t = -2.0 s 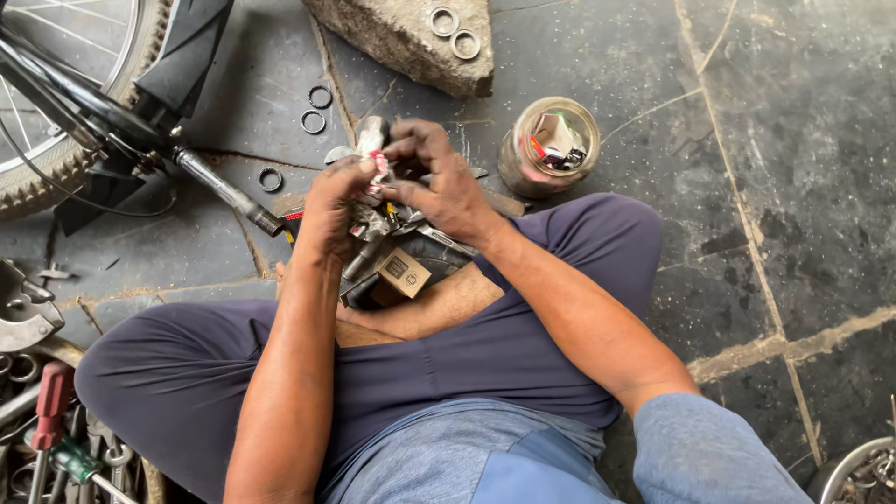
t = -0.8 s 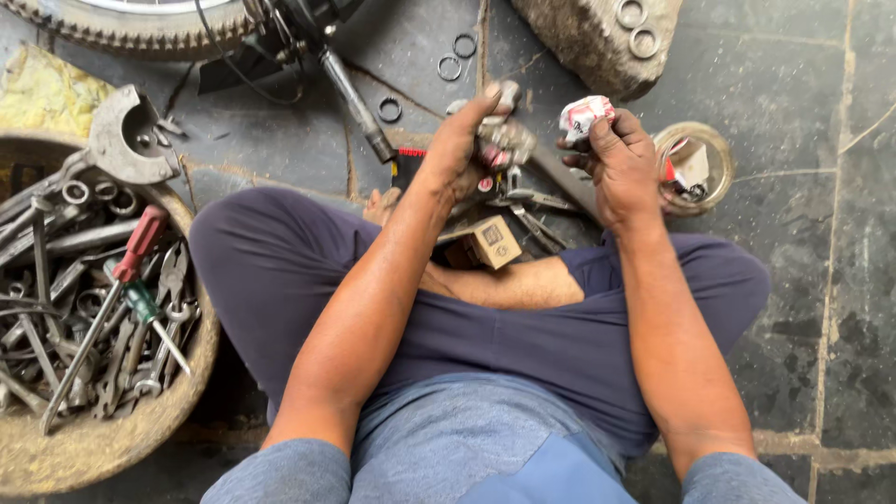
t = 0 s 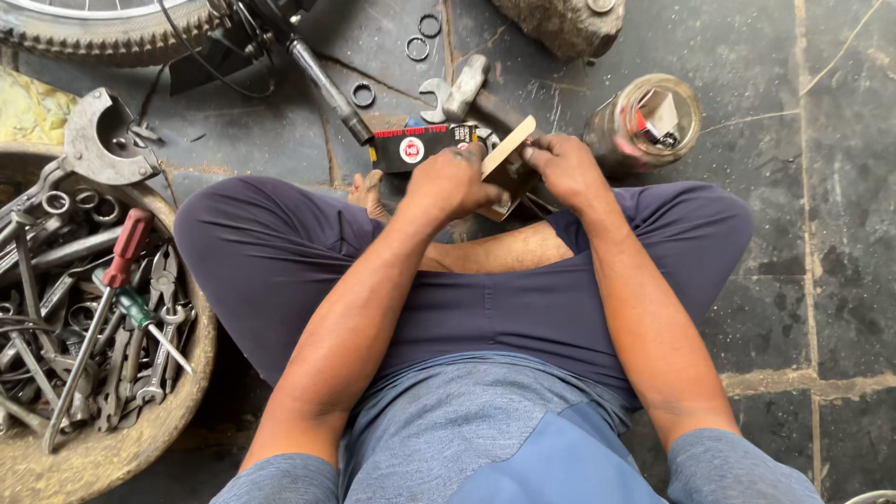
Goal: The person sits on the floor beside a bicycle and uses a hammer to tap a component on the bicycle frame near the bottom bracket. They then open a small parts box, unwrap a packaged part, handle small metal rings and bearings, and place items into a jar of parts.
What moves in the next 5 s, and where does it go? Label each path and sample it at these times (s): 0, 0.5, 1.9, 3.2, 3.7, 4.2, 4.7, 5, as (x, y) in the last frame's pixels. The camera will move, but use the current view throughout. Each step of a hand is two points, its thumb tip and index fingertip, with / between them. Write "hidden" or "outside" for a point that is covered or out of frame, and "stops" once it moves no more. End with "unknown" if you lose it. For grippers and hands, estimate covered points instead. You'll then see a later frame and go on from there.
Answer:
brown cardboard parts box: (504, 171) (496, 170) (503, 172) (516, 147) (524, 138) (521, 141) (509, 147) (506, 148)
small white and red packet: (477, 232) (493, 211) (493, 211) hidden hidden hidden hidden hidden
clear plastic pack of metal parts: (464, 156) (462, 204) hidden hidden hidden hidden hidden hidden
left hand: (500, 194)/(476, 155) (482, 156)/(469, 166) (482, 146)/(473, 166) (482, 156)/(497, 137) (480, 128)/(484, 94) (483, 109)/(490, 111) (461, 90)/(480, 110) (462, 93)/(477, 107)
right hand: (526, 155)/(530, 152) (516, 190)/(504, 181) (521, 165)/(544, 157) (583, 89)/(555, 101) (565, 122)/(556, 100) (541, 131)/(543, 114) (539, 121)/(524, 117) (539, 123)/(527, 120)

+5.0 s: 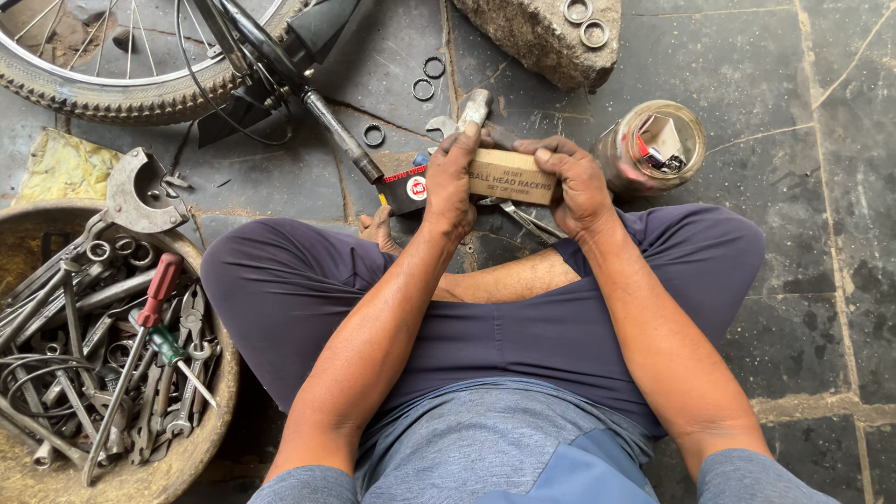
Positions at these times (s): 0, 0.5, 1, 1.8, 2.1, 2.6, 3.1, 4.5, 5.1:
brown cardboard parts box: (511, 178) (508, 177) (507, 170) (579, 118) (576, 153) (593, 254) (614, 325) (557, 322) (544, 324)
black printed outer carton: (410, 189) (410, 189) (410, 189) (439, 182) (465, 188) (505, 303) (517, 317) (507, 332) (494, 326)
left hand: (467, 128)/(483, 140) (461, 124)/(478, 134) (472, 129)/(478, 140) (470, 192)/(450, 125) (477, 164)/(472, 84) (490, 312)/(489, 215) (527, 350)/(499, 244) (515, 390)/(512, 287) (501, 363)/(499, 277)
right hand: (544, 152)/(532, 150) (542, 151)/(531, 151) (536, 150)/(527, 151) (596, 130)/(595, 104) (615, 168)/(595, 130) (615, 286)/(597, 227) (638, 371)/(601, 308) (561, 306)/(546, 278) (537, 297)/(520, 275)

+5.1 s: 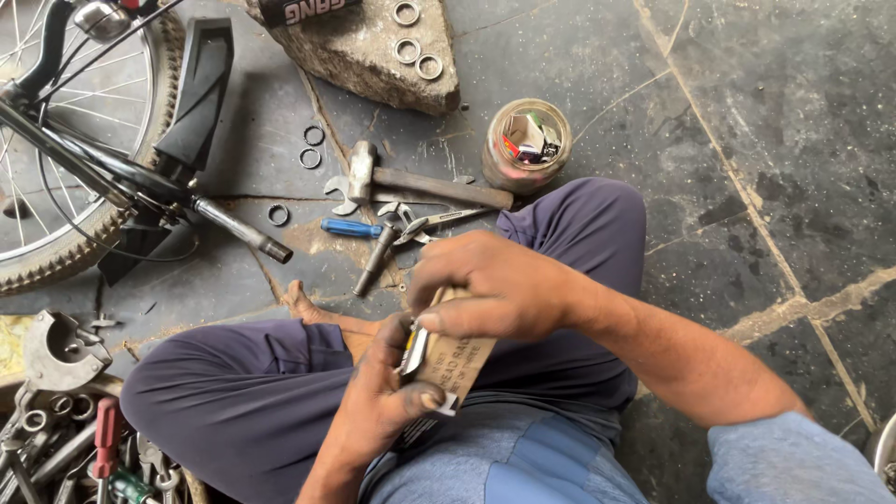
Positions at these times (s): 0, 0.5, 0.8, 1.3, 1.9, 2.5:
brown cardboard parts box: (455, 350) (416, 384) (412, 396) (509, 351) (445, 375) (449, 395)
black printed outer carton: (413, 367) (388, 387) (397, 395) (464, 367) (442, 356) (421, 382)
left hand: (435, 398)/(428, 310) (438, 428)/(421, 366) (448, 419)/(433, 350) (491, 445)/(461, 339) (485, 410)/(428, 323) (455, 451)/(422, 324)
right hand: (436, 329)/(424, 310) (391, 369)/(391, 350) (411, 386)/(404, 367) (525, 376)/(471, 299) (414, 401)/(388, 322) (485, 359)/(393, 320)

